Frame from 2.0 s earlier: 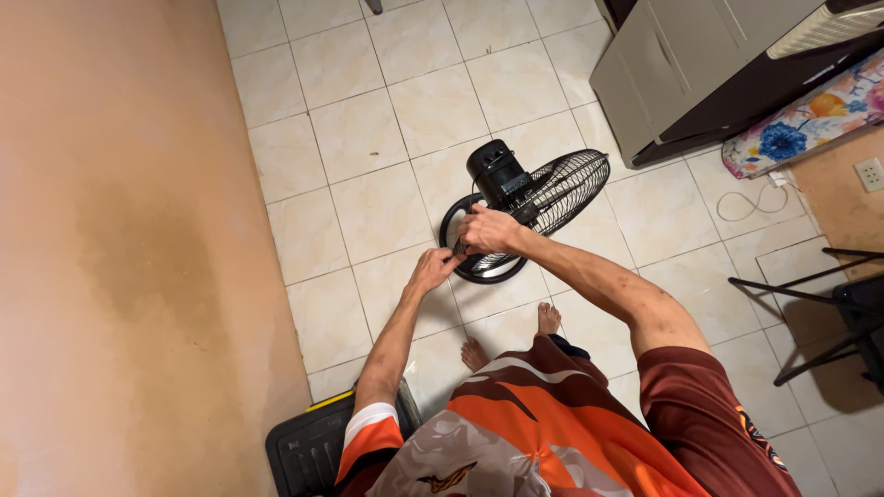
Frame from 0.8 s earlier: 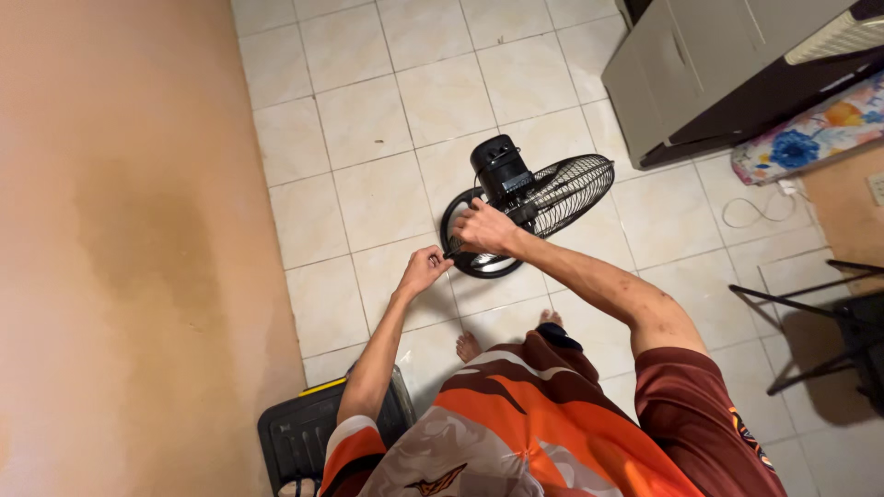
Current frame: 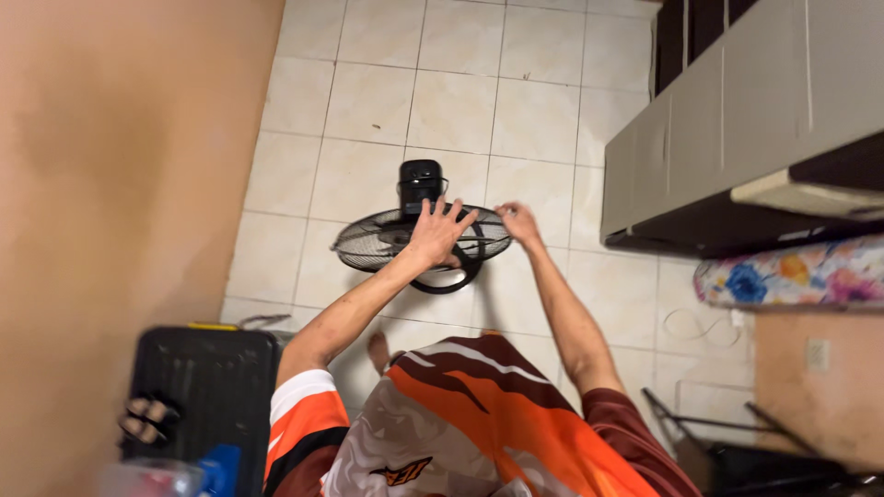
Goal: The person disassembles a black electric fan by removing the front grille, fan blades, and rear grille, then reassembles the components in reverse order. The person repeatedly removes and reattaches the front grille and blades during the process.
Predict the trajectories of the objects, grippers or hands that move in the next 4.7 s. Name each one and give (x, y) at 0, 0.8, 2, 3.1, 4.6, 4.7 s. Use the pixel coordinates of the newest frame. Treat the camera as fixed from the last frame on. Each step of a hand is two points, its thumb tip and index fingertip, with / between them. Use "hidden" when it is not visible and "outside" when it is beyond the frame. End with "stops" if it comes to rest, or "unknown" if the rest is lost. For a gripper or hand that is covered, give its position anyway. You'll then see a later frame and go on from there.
round black wire front grille: (417, 254) (431, 251) (428, 253) (443, 251) (542, 326) (594, 368)
left hand: (457, 264)/(478, 208) (458, 257)/(473, 202) (462, 270)/(454, 264) (394, 237)/(403, 231) (454, 251)/(470, 256) (520, 239)/(536, 249)
right hand: (493, 202)/(500, 204) (513, 218)/(509, 227) (528, 225)/(515, 232) (486, 239)/(479, 238) (592, 321)/(563, 321) (662, 382)/(633, 367)

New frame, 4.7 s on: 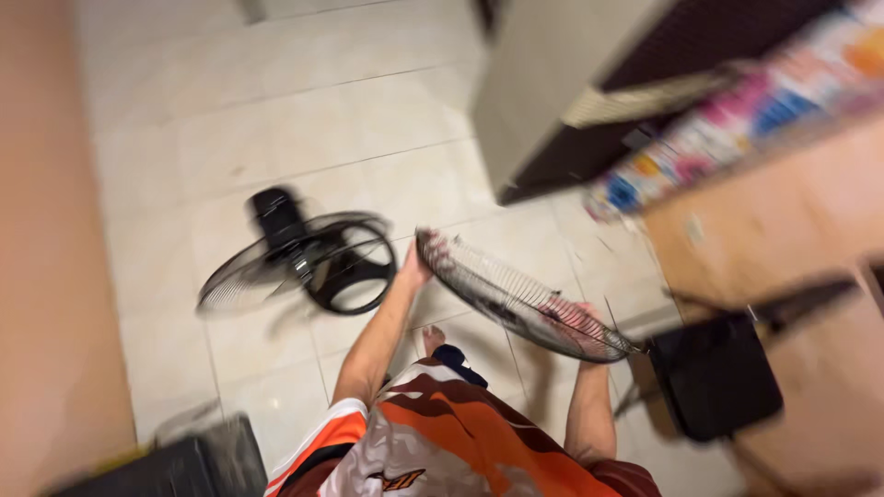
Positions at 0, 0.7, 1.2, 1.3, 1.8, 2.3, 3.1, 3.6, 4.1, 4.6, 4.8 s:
round black wire front grille: (519, 301) outside outside outside outside outside outside outside outside hidden hidden
left hand: (425, 225)/(443, 228) (853, 410)/outside outside outside outside outside outside outside (639, 344)/(640, 333) (392, 363)/(393, 352) (313, 336)/(310, 327)
right hand: (581, 290)/(557, 288) outside outside outside outside outside outside outside (761, 330)/(749, 321) (476, 269)/(466, 270) (384, 289)/(381, 292)

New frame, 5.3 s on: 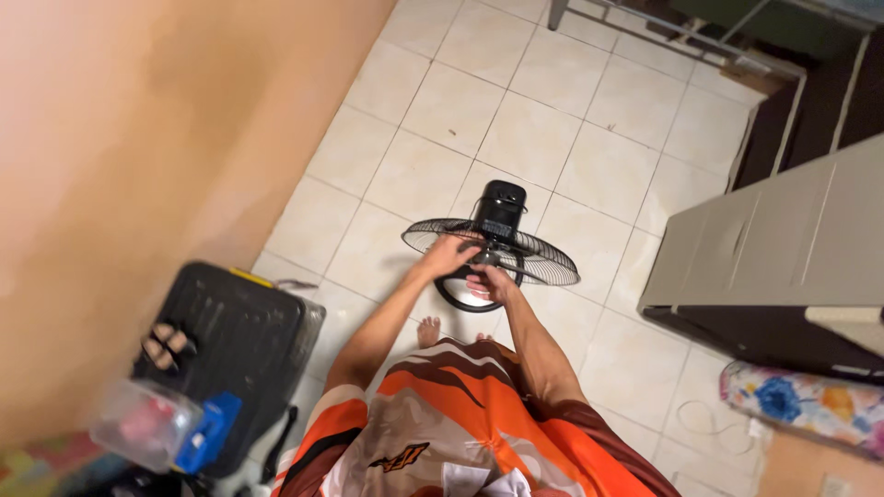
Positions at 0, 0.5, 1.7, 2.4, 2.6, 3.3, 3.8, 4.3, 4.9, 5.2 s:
left hand: (478, 249)/(482, 238) (477, 245)/(485, 240) (495, 246)/(498, 241) (445, 238)/(448, 244) (457, 266)/(457, 270) (486, 251)/(487, 259) (479, 252)/(485, 254) (482, 257)/(489, 255) (461, 244)/(477, 250) (470, 248)/(478, 256)
right hand: (467, 262)/(466, 267) (471, 258)/(470, 261) (481, 250)/(479, 271) (474, 255)/(475, 264) (477, 254)/(477, 262) (505, 250)/(494, 252) (505, 246)/(483, 251) (513, 246)/(490, 248) (512, 245)/(483, 240) (511, 249)/(484, 245)

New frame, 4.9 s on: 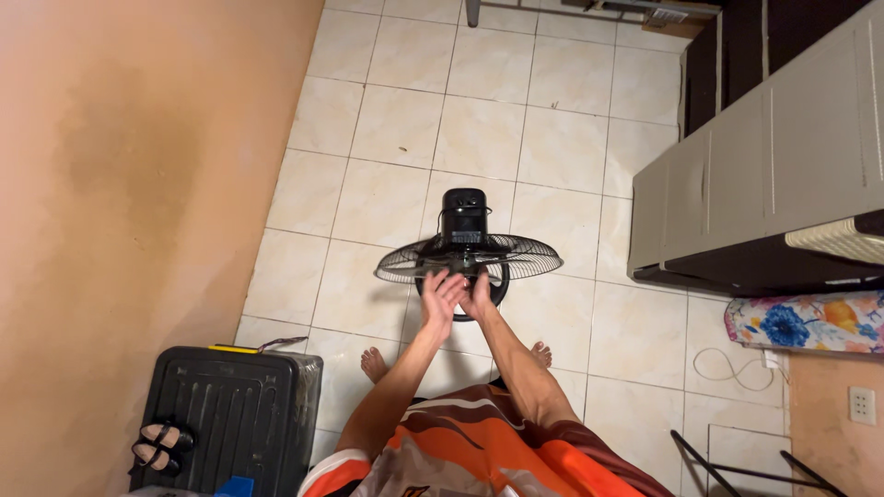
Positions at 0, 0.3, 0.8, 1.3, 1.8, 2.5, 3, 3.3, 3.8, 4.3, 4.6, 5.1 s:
translucent three-blade fan propeller: (467, 264) (464, 267) (463, 267) (465, 267) (466, 267) (466, 269) (463, 267) (460, 269) (463, 269) (460, 269) (462, 272) (451, 274)
small black blade cap: (466, 280) (462, 285) (462, 283) (464, 283) (464, 285) (465, 288) (461, 285) (459, 287) (460, 287) (454, 298) (413, 316) (423, 315)
left hand: (430, 270)/(448, 270) (440, 272)/(451, 275) (439, 270)/(443, 268) (438, 272)/(447, 271) (430, 273)/(448, 273) (447, 276)/(454, 274) (435, 277)/(444, 274) (448, 282)/(453, 276) (460, 288)/(450, 273) (460, 305)/(451, 284) (424, 313)/(421, 304) (432, 319)/(432, 310)
right hand: (481, 258)/(451, 260) (481, 262)/(453, 264) (481, 261)/(455, 265) (482, 261)/(453, 266) (482, 259)/(453, 263) (481, 261)/(454, 265) (480, 259)/(452, 266) (476, 262)/(452, 265) (479, 263)/(454, 266) (466, 268)/(456, 279) (467, 294)/(483, 270) (451, 289)/(456, 265)

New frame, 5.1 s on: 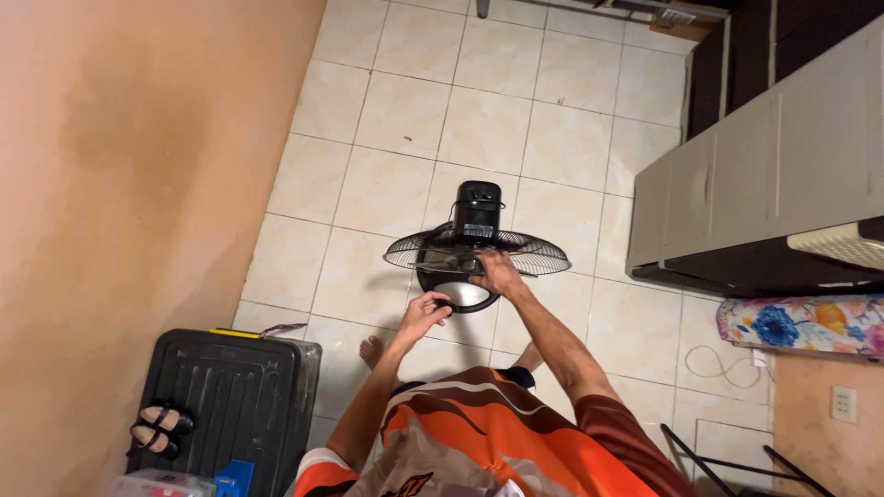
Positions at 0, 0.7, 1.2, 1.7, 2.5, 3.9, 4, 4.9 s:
translucent three-blade fan propeller: (468, 264) (519, 325) outside outside outside outside outside hidden
small black blade cap: (441, 304) (441, 330) outside outside outside outside outside hidden
left hand: (449, 308)/(450, 299) (446, 322)/(449, 333) outside outside outside outside outside outside
right hand: (468, 279)/(473, 255) (510, 338)/(520, 319) outside outside outside outside outside outside/(573, 496)

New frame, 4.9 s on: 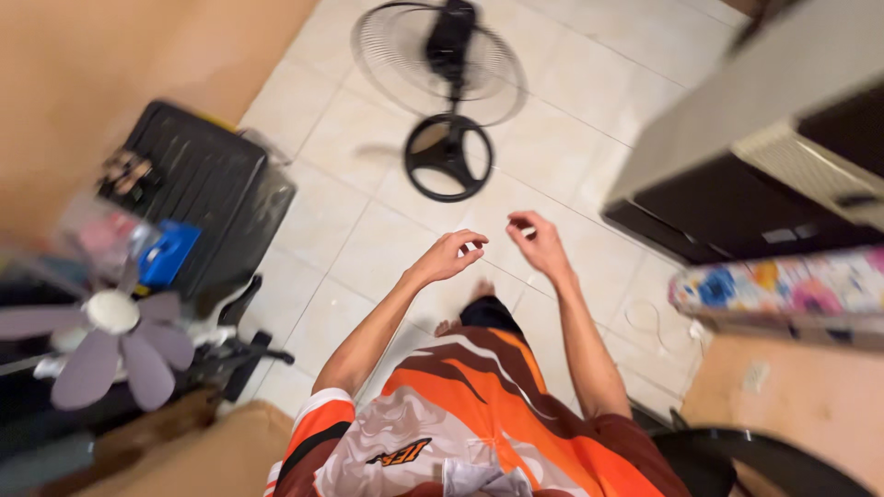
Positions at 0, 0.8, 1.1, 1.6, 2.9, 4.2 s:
left hand: (481, 253)/(487, 243) outside outside (418, 0)/outside outside outside
right hand: (510, 228)/(512, 217) (437, 29)/(444, 51) (436, 24)/(434, 41) (432, 26)/(423, 37) (442, 28)/(450, 33) (434, 28)/(446, 30)

